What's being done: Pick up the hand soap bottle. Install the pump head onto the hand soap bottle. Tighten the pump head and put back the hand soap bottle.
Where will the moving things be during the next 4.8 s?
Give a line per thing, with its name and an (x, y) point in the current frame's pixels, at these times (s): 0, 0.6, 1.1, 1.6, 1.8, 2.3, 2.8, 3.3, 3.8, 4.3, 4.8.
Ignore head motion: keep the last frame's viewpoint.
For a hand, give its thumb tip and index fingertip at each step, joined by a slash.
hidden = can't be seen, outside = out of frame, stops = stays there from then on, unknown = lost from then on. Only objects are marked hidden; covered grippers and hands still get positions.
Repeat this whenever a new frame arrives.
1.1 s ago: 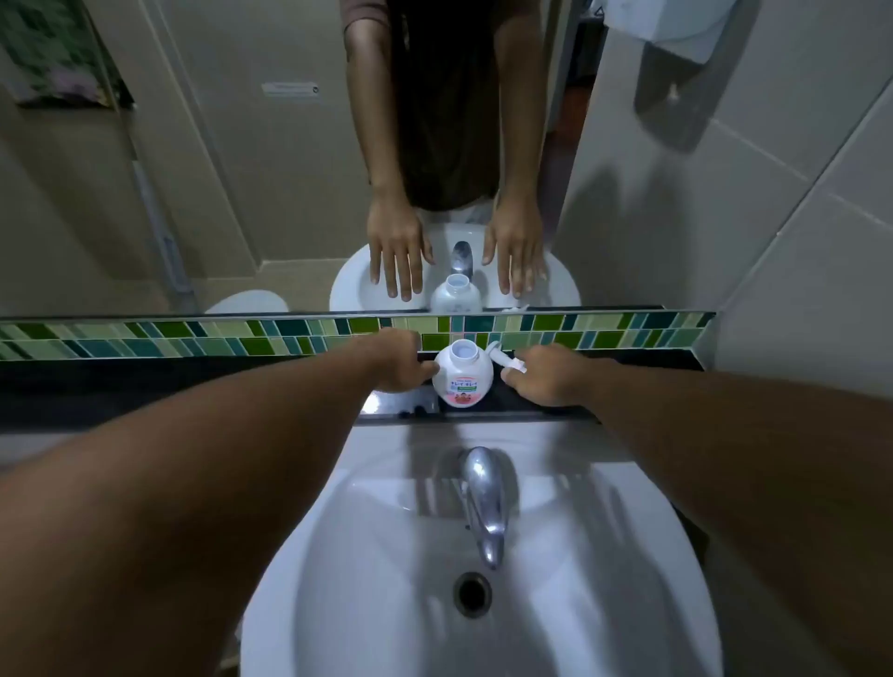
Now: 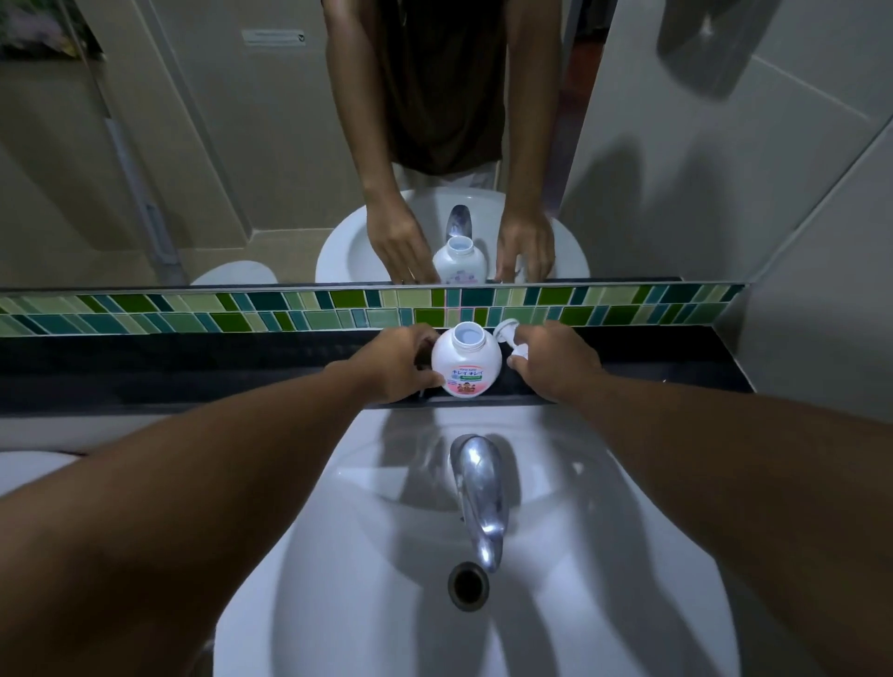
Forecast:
white pump head: (512, 339) (515, 266) (477, 254) (477, 299) (474, 318) stops
left hand: (444, 384)/(440, 347) (473, 381)/(467, 331) stops
right hand: (510, 356)/(519, 339) (511, 294)/(532, 274) (471, 283)/(471, 251) (469, 332)/(479, 301) (463, 348)/(477, 321) (455, 358)/(486, 308) (437, 348)/(487, 317) (448, 338)/(474, 329) (461, 346)/(461, 324) (464, 356)/(473, 304) (449, 353)/(478, 300)

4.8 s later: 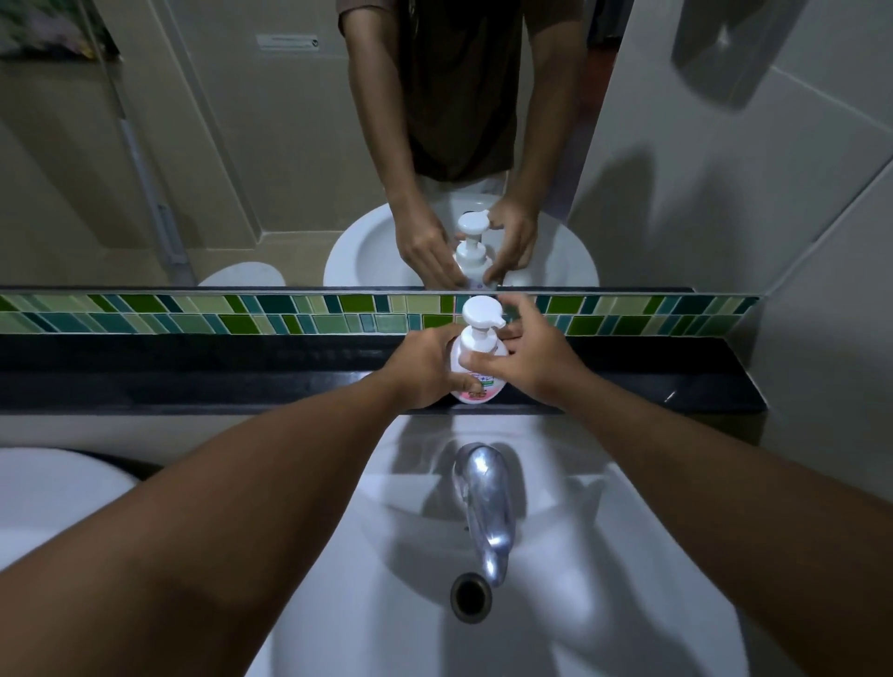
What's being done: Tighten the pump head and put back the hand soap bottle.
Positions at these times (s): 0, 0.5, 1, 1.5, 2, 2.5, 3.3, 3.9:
right hand: (459, 361)/(488, 307) (458, 347)/(479, 334) (469, 354)/(477, 333) (449, 348)/(487, 310) (462, 317)/(475, 282) (466, 319)/(475, 283) (471, 331)/(471, 285) (475, 333)/(473, 281)

